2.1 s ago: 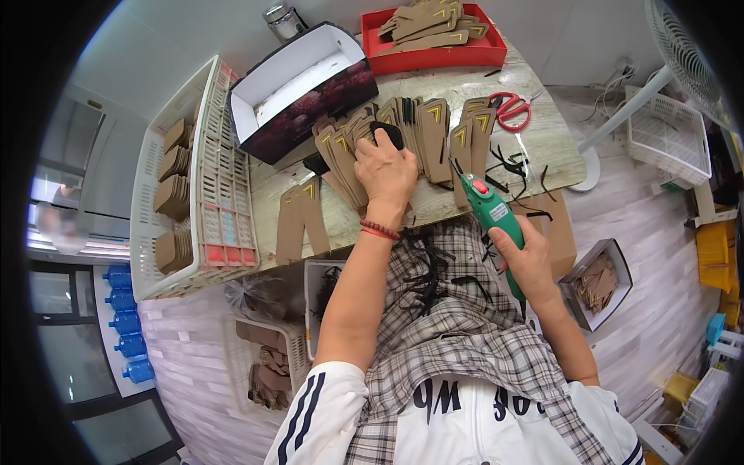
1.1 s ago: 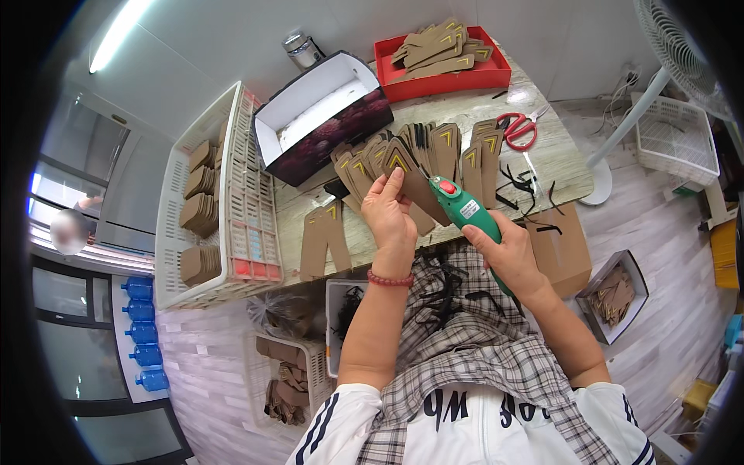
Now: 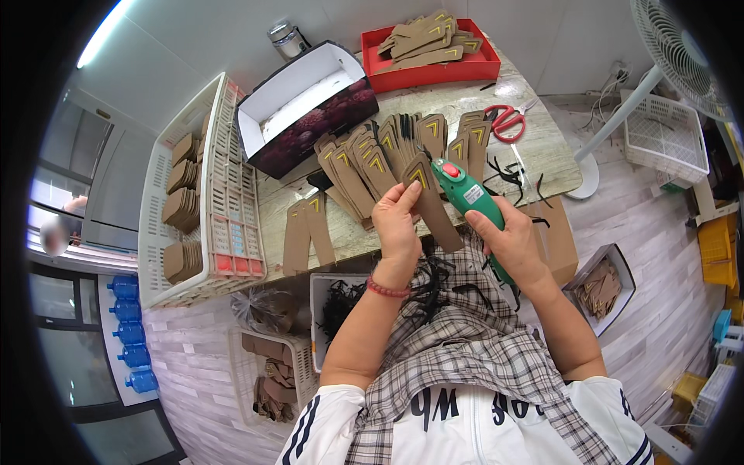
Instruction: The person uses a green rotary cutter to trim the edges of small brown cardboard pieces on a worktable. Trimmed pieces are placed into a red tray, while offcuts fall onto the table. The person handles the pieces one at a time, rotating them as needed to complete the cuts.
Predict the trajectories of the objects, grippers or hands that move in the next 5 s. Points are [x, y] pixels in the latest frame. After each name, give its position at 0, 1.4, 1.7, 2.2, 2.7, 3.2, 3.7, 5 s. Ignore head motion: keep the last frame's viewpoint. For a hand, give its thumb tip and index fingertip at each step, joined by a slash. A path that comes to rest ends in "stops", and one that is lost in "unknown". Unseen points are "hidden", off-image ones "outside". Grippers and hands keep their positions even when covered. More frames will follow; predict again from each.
green electric cutter: [471, 200] [469, 211] [465, 211] [451, 212] [456, 200] [443, 207] [454, 214] [468, 207]
brown piece with yellow chevron: [431, 206] [392, 191] [388, 187] [390, 189] [398, 174] [386, 187] [405, 185] [408, 210]
left hand: [414, 182]/[418, 181] [391, 185]/[386, 166] [378, 175]/[374, 174] [364, 175]/[360, 175] [384, 168]/[381, 170] [359, 175]/[357, 178] [383, 174]/[380, 175] [395, 188]/[398, 183]
right hand: [470, 214]/[477, 210] [472, 229]/[477, 227] [473, 226]/[476, 227] [455, 232]/[461, 225] [463, 221]/[466, 215] [448, 230]/[455, 218] [454, 234]/[461, 227] [468, 227]/[476, 218]

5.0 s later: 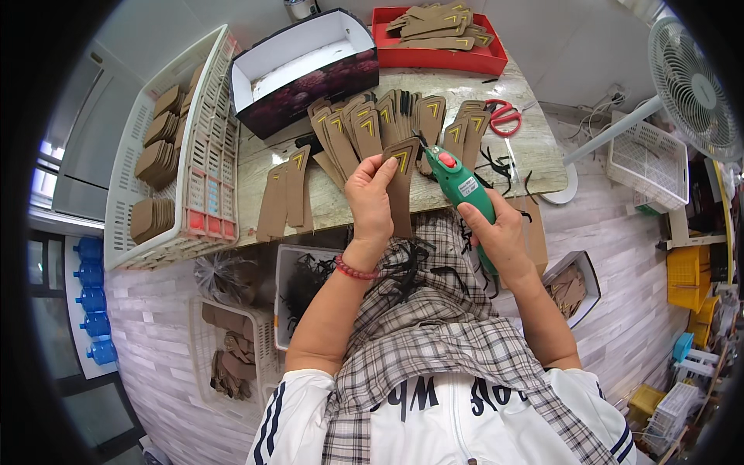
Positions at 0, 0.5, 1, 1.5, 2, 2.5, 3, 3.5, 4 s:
green electric cutter: [463, 188] [461, 193] [455, 203] [439, 201] [458, 205] [454, 197] [452, 193] [459, 187] [464, 190]
brown piece with yellow chevron: [400, 184] [385, 176] [369, 180] [376, 202] [276, 184] stops
brown piece with yellow chevron: [367, 133] [367, 133] [367, 133] [367, 133] [367, 133] [385, 153] [418, 157] [434, 179] [408, 186]
left hand: [390, 160]/[394, 155] [384, 156]/[386, 156] [375, 163]/[375, 164] [387, 190]/[387, 192] [362, 147]/[351, 120] [378, 145]/[366, 130] [389, 140]/[389, 143] [410, 160]/[412, 161] [395, 158]/[399, 155]
right hand: [461, 207]/[468, 201] [460, 213]/[468, 203] [459, 226]/[466, 211] [444, 223]/[452, 209] [460, 223]/[465, 215] [452, 214]/[458, 212] [450, 212]/[456, 208] [456, 205]/[460, 203] [462, 208]/[467, 207]

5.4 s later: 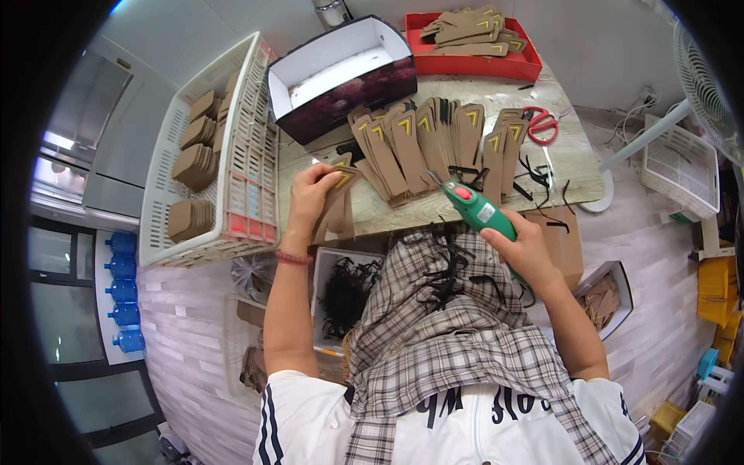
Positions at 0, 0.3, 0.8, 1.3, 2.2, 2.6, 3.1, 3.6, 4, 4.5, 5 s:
green electric cutter: [480, 213] [493, 211] [495, 208] [492, 202] [490, 198] [493, 200] [480, 201] [480, 195] [482, 191] [485, 186] [488, 194]
brown piece with yellow chevron: [331, 193] [309, 195] stops
brown piece with yellow chevron: [409, 151] [409, 151] [409, 151] [411, 146] [399, 158] [417, 167] [434, 166] [437, 170] [447, 177] [456, 194] [423, 193]
left hand: [357, 176]/[357, 176] [368, 153]/[358, 131] [409, 137]/[402, 114] [412, 128]/[406, 123] [402, 131]/[403, 132] [412, 141]/[413, 145] [414, 147]/[415, 147] [423, 152]/[424, 153] [433, 162]/[434, 162] [441, 174]/[444, 173] [420, 170]/[424, 164]
right hand: [478, 231]/[485, 218] [494, 228]/[498, 220] [503, 225]/[503, 223] [501, 220]/[502, 221] [500, 218]/[499, 216] [499, 218]/[501, 215] [480, 219]/[486, 212] [478, 214]/[484, 208] [480, 210]/[486, 206] [483, 205]/[490, 202] [488, 214]/[493, 206]

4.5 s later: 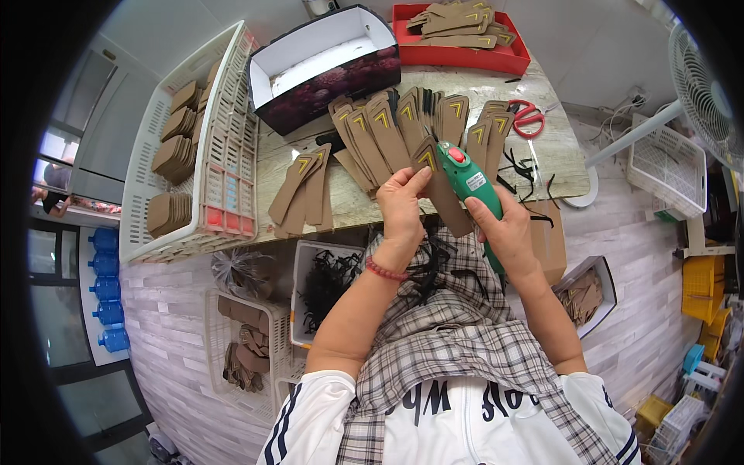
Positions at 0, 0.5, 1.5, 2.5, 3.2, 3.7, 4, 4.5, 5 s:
green electric cutter: [471, 181] [474, 190] [469, 209] [459, 196] [474, 195] [469, 189] [474, 187] [478, 180] [481, 187]
brown piece with yellow chevron: [441, 189] [406, 188] [387, 181] [306, 184] [294, 185] stops
brown piece with yellow chevron: [388, 136] [388, 136] [388, 136] [388, 136] [398, 145] [426, 155] [436, 162] [447, 186] [419, 190]
left hand: [425, 168]/[428, 168] [403, 164]/[408, 158] [387, 170]/[388, 172] [313, 165]/[310, 159] [392, 131]/[384, 121] [404, 137]/[403, 138] [415, 144]/[417, 145] [429, 160]/[430, 161] [415, 157]/[418, 155]
right hand: [468, 201]/[475, 198] [473, 210]/[478, 202] [472, 227]/[480, 215] [460, 216]/[466, 207] [473, 213]/[477, 208] [467, 207]/[472, 205] [472, 206]/[476, 205] [475, 202]/[479, 198] [479, 207]/[484, 203]

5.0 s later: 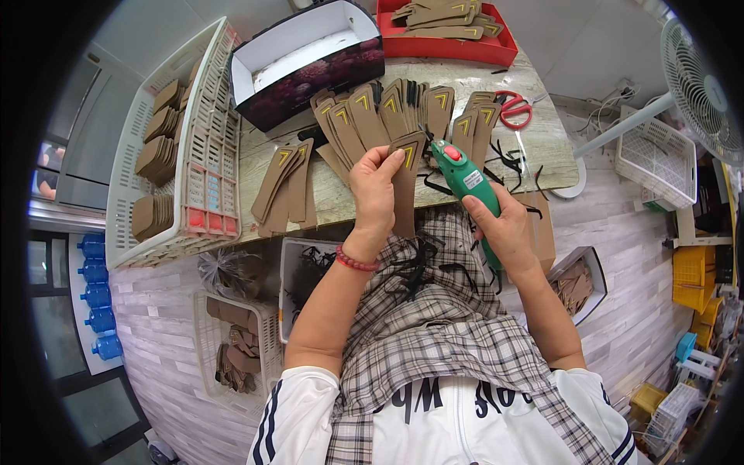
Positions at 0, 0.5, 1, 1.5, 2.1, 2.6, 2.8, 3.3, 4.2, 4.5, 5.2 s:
green electric cutter: [467, 179] [464, 190] [457, 202] [446, 199] [459, 198] [453, 197] [452, 196] [442, 179] [453, 175] [455, 172] [457, 184]
brown piece with yellow chevron: [403, 184] [388, 167] [371, 174] [373, 190] [266, 192] stops
brown piece with yellow chevron: [348, 134] [348, 134] [348, 134] [348, 134] [348, 134] [348, 134] [353, 152] [375, 132] [407, 156] [417, 174] [296, 190]
left hand: [399, 150]/[403, 148] [394, 152]/[394, 152] [385, 162]/[383, 161] [391, 175]/[389, 175] [331, 129]/[314, 108] [348, 132]/[343, 105] [347, 132]/[343, 109] [351, 121]/[351, 120] [397, 143]/[397, 143] [405, 153]/[407, 154] [338, 132]/[322, 126]
right hand: [466, 200]/[471, 196] [464, 211]/[471, 202] [462, 222]/[467, 207] [452, 221]/[458, 208] [461, 217]/[465, 211] [456, 216]/[460, 208] [454, 217]/[457, 208] [439, 201]/[448, 191] [451, 196]/[457, 193] [452, 193]/[459, 189] [456, 205]/[463, 202]

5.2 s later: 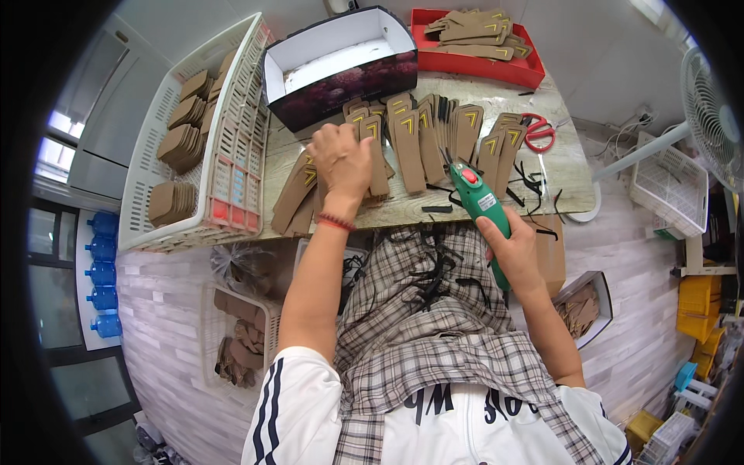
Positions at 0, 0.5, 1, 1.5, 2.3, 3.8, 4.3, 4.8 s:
green electric cutter: [481, 202] [470, 197] [478, 194] [483, 190] [485, 197] [461, 211] [471, 214] [470, 196]
brown piece with yellow chevron: [375, 157] [379, 151] [438, 160] [451, 181] [414, 195] [401, 201] [296, 193] [296, 193]
brown piece with yellow chevron: hidden hidden [367, 145] [367, 145] [367, 145] [367, 145] [367, 145] [397, 149]
left hand: [368, 140]/[353, 132] [364, 128]/[361, 125] [419, 143]/[416, 142] [435, 162]/[435, 161] [417, 166]/[419, 164] [411, 193]/[410, 194] [354, 131]/[339, 127] [376, 126]/[375, 121]
right hand: [479, 222]/[485, 219] [467, 218]/[474, 210] [475, 215]/[480, 210] [480, 211]/[484, 209] [482, 218]/[489, 209] [466, 234]/[471, 219] [472, 235]/[477, 228] [467, 217]/[474, 210]

